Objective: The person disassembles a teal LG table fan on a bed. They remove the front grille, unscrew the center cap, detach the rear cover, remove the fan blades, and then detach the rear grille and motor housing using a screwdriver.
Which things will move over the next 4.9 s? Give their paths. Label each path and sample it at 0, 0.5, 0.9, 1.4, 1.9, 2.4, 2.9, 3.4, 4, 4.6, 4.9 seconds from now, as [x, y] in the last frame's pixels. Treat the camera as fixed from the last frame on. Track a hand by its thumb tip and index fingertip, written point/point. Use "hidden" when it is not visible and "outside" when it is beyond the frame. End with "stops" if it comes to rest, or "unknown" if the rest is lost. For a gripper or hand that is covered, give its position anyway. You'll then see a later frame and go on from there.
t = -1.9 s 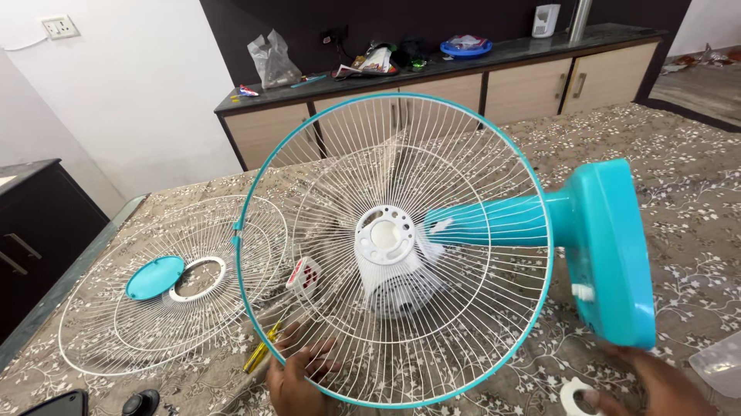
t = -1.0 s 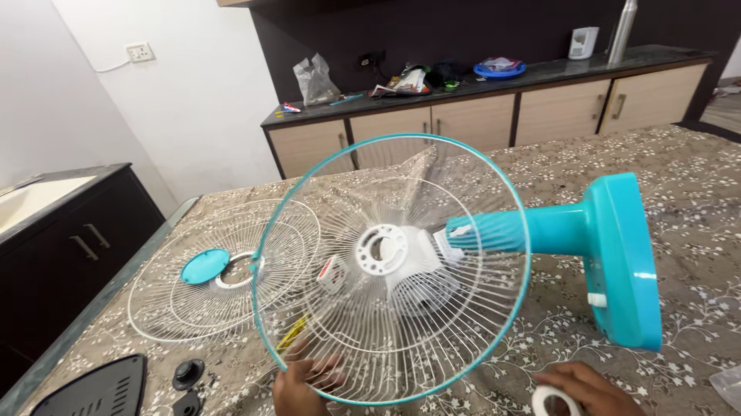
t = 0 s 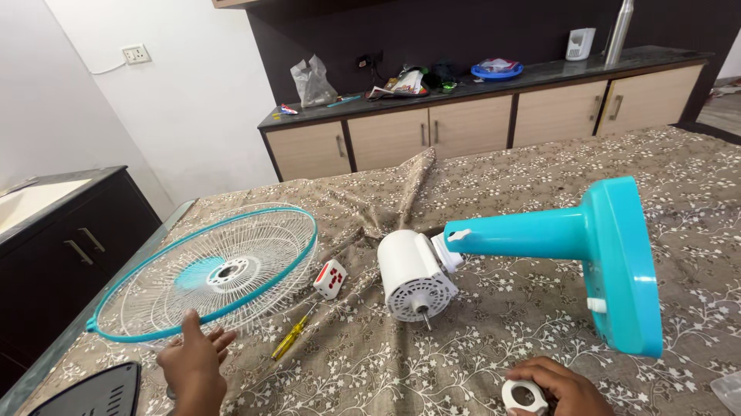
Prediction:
white plastic ring nut: [523, 398] [526, 394] [483, 397] [296, 317] [196, 285] [182, 290] stops
yellow-handled screwdriver: [295, 332] [295, 332] [295, 332] [295, 332] [295, 332] [295, 332] [295, 332] [295, 332] [295, 332] [303, 327] [335, 330]
left hand: [192, 313]/[201, 335] [205, 316]/[197, 342] [413, 383]/[408, 364] [303, 315]/[295, 305] [295, 295]/[267, 277] [434, 314]/[446, 329] [404, 311]/[415, 322] [439, 315]/[444, 335] [430, 325]/[429, 331] [293, 341]/[289, 338] [335, 350]/[337, 348]
right hand: [510, 407]/[507, 374] [512, 405]/[510, 372] outside/[469, 364] [444, 387]/[449, 359] [448, 383]/[454, 370] [567, 334]/[635, 314] [637, 273]/[667, 244] [612, 278]/[655, 241] [498, 353]/[503, 338] stops

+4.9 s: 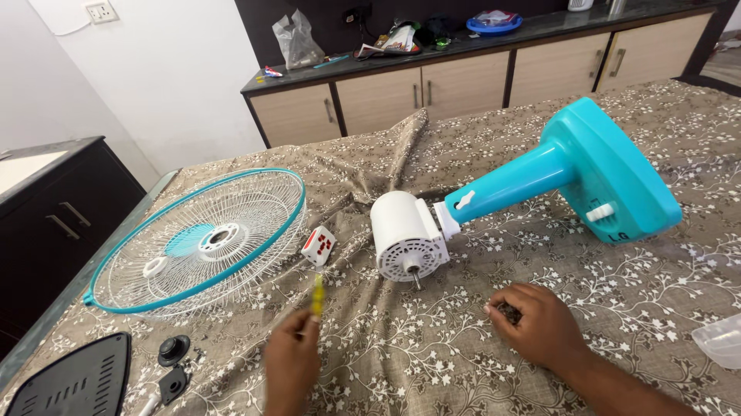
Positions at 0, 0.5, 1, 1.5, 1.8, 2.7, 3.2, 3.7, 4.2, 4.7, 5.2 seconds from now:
yellow-handled screwdriver: [317, 300] [458, 305] [473, 288] [476, 284] [475, 283] [462, 291] [395, 317] [394, 309] stops
left hand: [318, 321]/[320, 318] [441, 332]/[440, 328] [431, 263]/[420, 258] [437, 257]/[426, 261] [422, 271]/[413, 271] [317, 316]/[312, 318] [386, 297]/[378, 300] [386, 303]/[380, 303] [402, 346]/[385, 310] [400, 345]/[386, 318] [406, 346]/[387, 312]
right hand: [485, 313]/[489, 304] [443, 283]/[435, 289] [468, 264]/[454, 271] [464, 264]/[451, 270] [464, 265]/[449, 271] [462, 287]/[449, 273] [393, 316]/[381, 309] [395, 309]/[382, 296] [394, 304]/[389, 295] [402, 305]/[388, 300] [395, 306]/[384, 305]

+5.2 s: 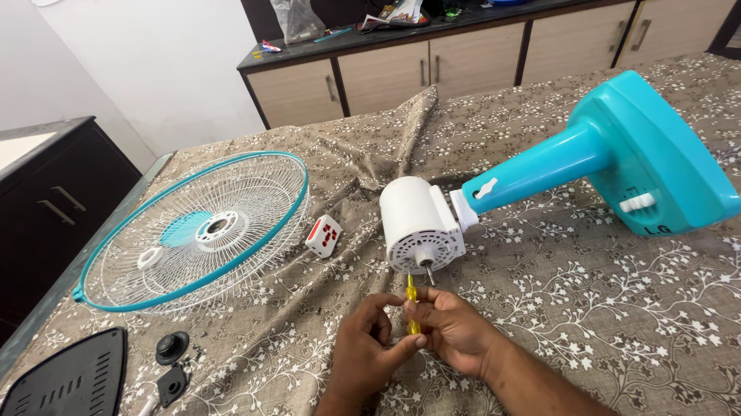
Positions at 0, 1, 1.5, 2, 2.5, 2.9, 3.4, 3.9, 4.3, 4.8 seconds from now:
yellow-handled screwdriver: [412, 300] [410, 302] [405, 294] [385, 290] [384, 284] [381, 271] [386, 263] [396, 277] [411, 275] [411, 276]
left hand: [423, 342]/[401, 304] [414, 335]/[393, 300] [409, 320]/[399, 295] [380, 294]/[374, 294] [382, 292]/[373, 287] [373, 281]/[369, 275] [379, 270]/[378, 265] [402, 275]/[393, 268] [405, 264]/[398, 256] [409, 258]/[400, 256]
right hand: [410, 297]/[397, 296] [422, 301]/[402, 294] [414, 293]/[405, 291] [425, 284]/[449, 284] [429, 278]/[438, 276] [431, 276]/[436, 270] [432, 277]/[437, 277] [433, 280]/[441, 283] [434, 286]/[438, 282] [432, 286]/[436, 278]

